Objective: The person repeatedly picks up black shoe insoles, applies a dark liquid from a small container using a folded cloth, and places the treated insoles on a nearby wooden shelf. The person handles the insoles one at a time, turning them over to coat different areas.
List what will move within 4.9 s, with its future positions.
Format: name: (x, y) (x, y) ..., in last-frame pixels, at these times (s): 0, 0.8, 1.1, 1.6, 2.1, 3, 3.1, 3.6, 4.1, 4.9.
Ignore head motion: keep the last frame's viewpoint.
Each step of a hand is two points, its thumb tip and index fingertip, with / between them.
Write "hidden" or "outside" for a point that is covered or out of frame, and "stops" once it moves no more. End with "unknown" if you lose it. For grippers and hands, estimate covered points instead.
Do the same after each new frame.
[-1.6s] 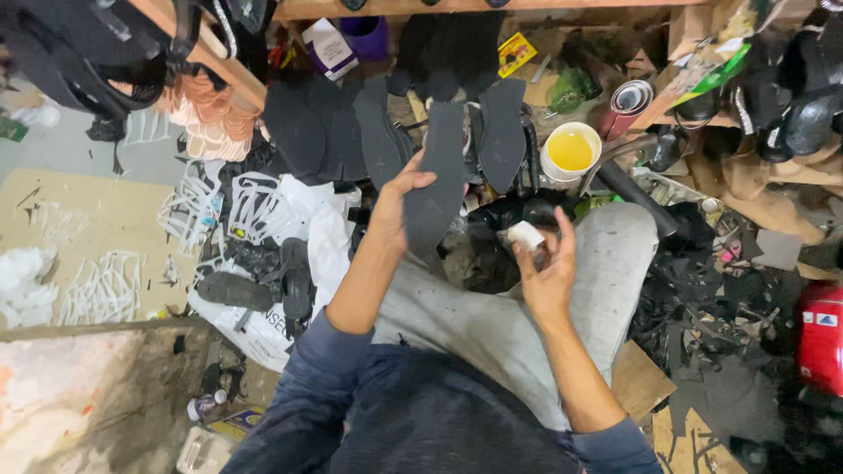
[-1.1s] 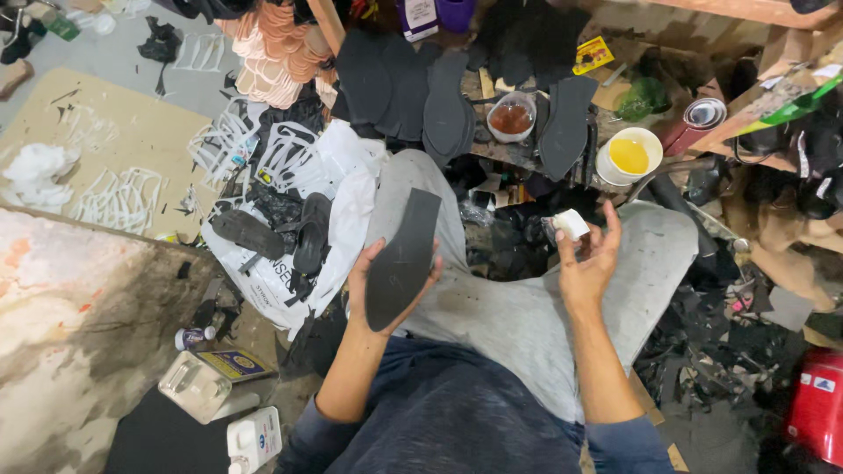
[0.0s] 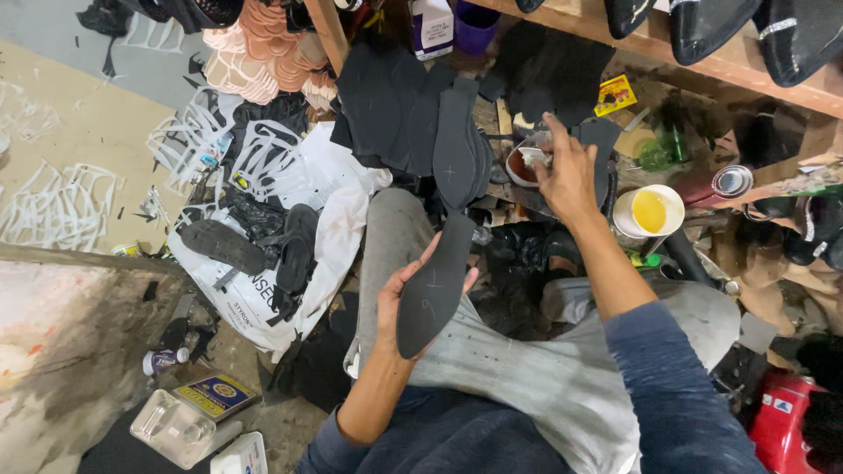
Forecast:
folded white cloth: (533, 157) (506, 245) (543, 211) (574, 194) (555, 233) (488, 334) (527, 285) (504, 269) (491, 303) (492, 303)
black shoe insole: (435, 286) (486, 252) (488, 283) (489, 290) (478, 284) (485, 229) (493, 239) (508, 249) (492, 242) (496, 248)
left hand: (416, 266)/(445, 233) (459, 241)/(502, 189) (465, 269)/(512, 208) (451, 291)/(516, 224) (440, 278)/(501, 219) (452, 204)/(496, 159) (451, 199)/(514, 175) (449, 201)/(533, 191) (461, 208)/(503, 181) (470, 239)/(512, 187)
right hand: (536, 169)/(547, 118) (502, 252)/(558, 191) (537, 223)/(609, 162) (565, 216)/(658, 159) (554, 237)/(632, 188) (496, 323)/(565, 300) (521, 289)/(613, 257) (506, 277)/(575, 224) (492, 309)/(544, 276) (497, 295)/(561, 247)

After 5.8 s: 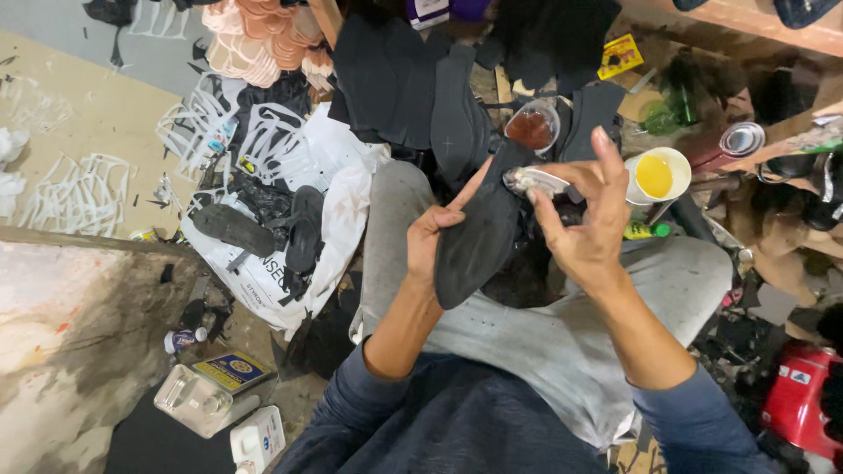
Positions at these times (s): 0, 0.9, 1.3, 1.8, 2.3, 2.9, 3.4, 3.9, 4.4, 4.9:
folded white cloth: (535, 180) (461, 311) (565, 182) (631, 157) (600, 220) (587, 224) (568, 121) (530, 122) (497, 211) (539, 172)
black shoe insole: (481, 230) (475, 177) (493, 232) (487, 224) (552, 28) hidden hidden hidden hidden hidden
black shoe insole: (591, 125) (591, 125) (591, 125) (591, 125) (591, 125) (600, 140) (471, 226) (425, 230) (475, 222) (475, 256)
left hand: (449, 216)/(498, 161) (442, 179)/(468, 108) (460, 225)/(511, 164) (474, 200)/(503, 173) (570, 43)/(562, 15) (615, 137)/(613, 97) (459, 204)/(475, 170) (400, 219)/(434, 172) (448, 220)/(494, 156) (443, 253)/(506, 178)
right hand: (531, 197)/(596, 136) (467, 312)/(529, 295) (561, 186)/(647, 142) (620, 166)/(714, 116) (594, 228)/(654, 194) (583, 233)/(635, 198) (565, 133)/(615, 76) (530, 132)/(547, 68) (499, 218)/(563, 147) (532, 185)/(613, 114)

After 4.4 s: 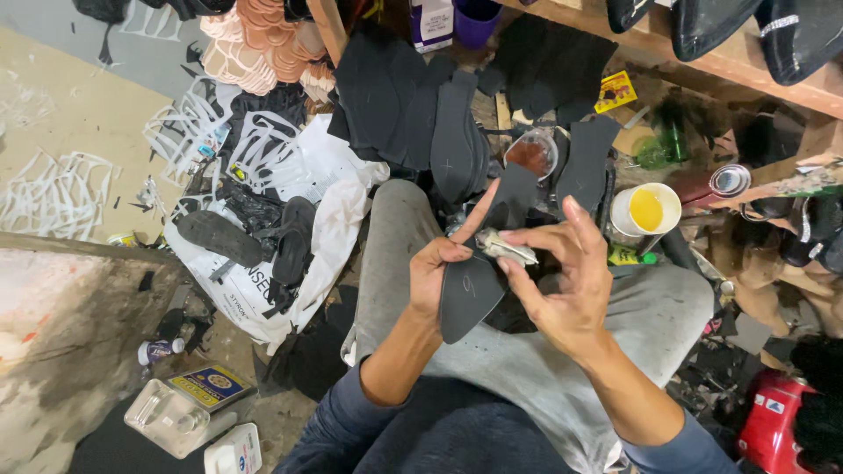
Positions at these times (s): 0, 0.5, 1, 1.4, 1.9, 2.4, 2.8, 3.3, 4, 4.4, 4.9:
folded white cloth: (506, 248) (549, 212) (564, 210) (536, 247) (476, 313) (526, 146) (532, 158) (517, 226) (522, 262) (481, 310) (526, 238)
black shoe insole: (482, 257) (482, 293) (472, 284) (465, 270) (449, 226) (442, 268) (453, 235) (488, 247) (469, 232) (470, 228) (483, 260)
left hand: (455, 254)/(502, 191) (451, 289)/(514, 214) (430, 280)/(504, 208) (427, 267)/(496, 203) (412, 218)/(456, 158) (428, 254)/(449, 218) (439, 218)/(458, 185) (475, 220)/(498, 184) (439, 213)/(471, 169) (436, 222)/(470, 166) (453, 252)/(492, 196)
right hand: (505, 253)/(576, 191) (540, 223)/(628, 165) (562, 214)/(659, 165) (541, 245)/(623, 197) (479, 316)/(543, 286) (527, 158)/(545, 104) (525, 176)/(579, 113) (511, 241)/(582, 179) (512, 271)/(596, 235) (485, 318)/(551, 287) (524, 244)/(597, 201)

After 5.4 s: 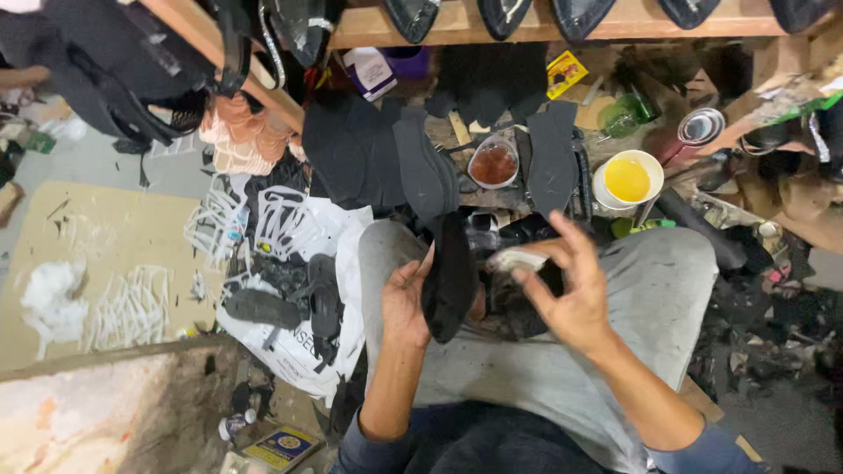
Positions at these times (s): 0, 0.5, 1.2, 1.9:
folded white cloth: (518, 261) (589, 242) (588, 254) (494, 159)
black shoe insole: (552, 158) (552, 158) (563, 172) (425, 309)
left hand: (415, 263)/(441, 237) (449, 84)/(445, 69) (567, 163)/(554, 117) (409, 286)/(424, 250)
right hand: (517, 273)/(556, 215) (587, 250)/(629, 207) (585, 266)/(611, 226) (500, 168)/(503, 117)

